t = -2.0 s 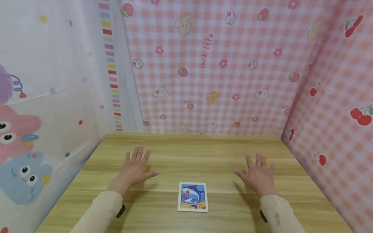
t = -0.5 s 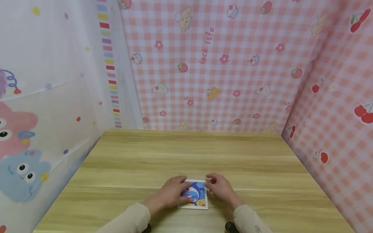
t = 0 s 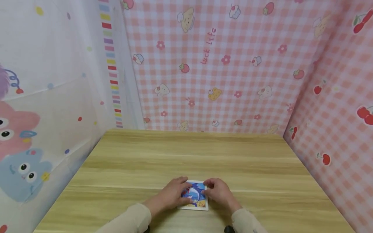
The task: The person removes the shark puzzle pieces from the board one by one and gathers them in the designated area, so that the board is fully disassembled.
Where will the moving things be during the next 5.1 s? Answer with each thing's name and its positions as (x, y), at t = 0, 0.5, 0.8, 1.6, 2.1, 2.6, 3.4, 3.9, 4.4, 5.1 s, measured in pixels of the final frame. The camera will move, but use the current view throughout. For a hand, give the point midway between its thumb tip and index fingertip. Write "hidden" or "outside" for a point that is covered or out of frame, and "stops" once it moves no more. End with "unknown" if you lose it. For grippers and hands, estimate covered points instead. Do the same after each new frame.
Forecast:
blue corner puzzle piece: (202, 187) (201, 186) (201, 187) (201, 184) (235, 180) (248, 179) stops
right hand: (201, 185) (201, 185) (202, 183) (202, 181) (234, 177) (246, 175) (247, 177) (248, 178) (243, 171) (203, 178)

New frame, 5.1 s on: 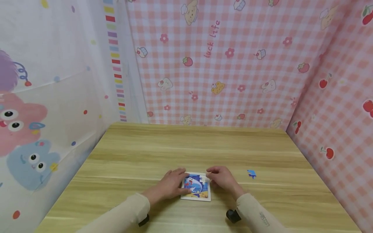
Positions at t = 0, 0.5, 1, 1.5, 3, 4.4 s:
dark blue shark fin puzzle piece: (196, 177) (196, 177) (195, 177) (196, 176) (233, 170) (237, 172)
right hand: (205, 171) (200, 178) (198, 176) (197, 174) (233, 166) (237, 168)

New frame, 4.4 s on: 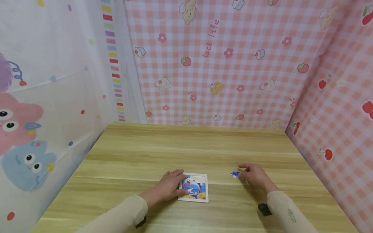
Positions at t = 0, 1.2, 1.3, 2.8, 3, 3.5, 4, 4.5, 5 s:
blue and white shark nose puzzle piece: (187, 179) (187, 179) (187, 179) (186, 177) (186, 176) (188, 176) (196, 173) (216, 168) (219, 171)
right hand: (235, 169) (189, 175) (188, 176) (186, 173) (186, 172) (188, 172) (197, 169) (215, 165) (218, 168)

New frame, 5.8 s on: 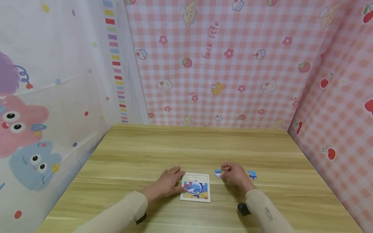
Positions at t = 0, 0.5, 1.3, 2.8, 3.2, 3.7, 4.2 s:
blue striped shark body puzzle piece: (204, 187) (204, 187) (204, 187) (205, 186) (225, 189) (255, 186) (257, 186)
right hand: (219, 169) (211, 174) (203, 183) (205, 182) (224, 185) (252, 183) (253, 182)

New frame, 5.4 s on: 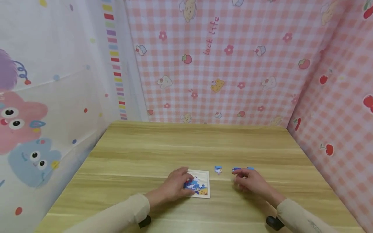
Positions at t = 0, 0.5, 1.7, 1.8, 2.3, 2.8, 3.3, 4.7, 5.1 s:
light blue and white shark belly puzzle piece: (196, 183) (196, 183) (195, 182) (195, 182) (197, 183) (233, 182) (238, 181) stops
right hand: (230, 174) (203, 175) (195, 178) (195, 178) (199, 178) (231, 177) (237, 178) (190, 179) (189, 179)

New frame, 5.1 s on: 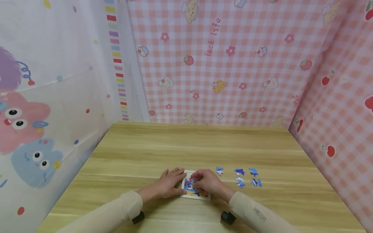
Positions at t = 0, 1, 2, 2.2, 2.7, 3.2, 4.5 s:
blue puzzle piece with red fish: (189, 183) (199, 182) (219, 179) stops
right hand: (190, 180) (199, 177) (219, 176) (219, 176) (215, 176) (204, 186) (201, 189)

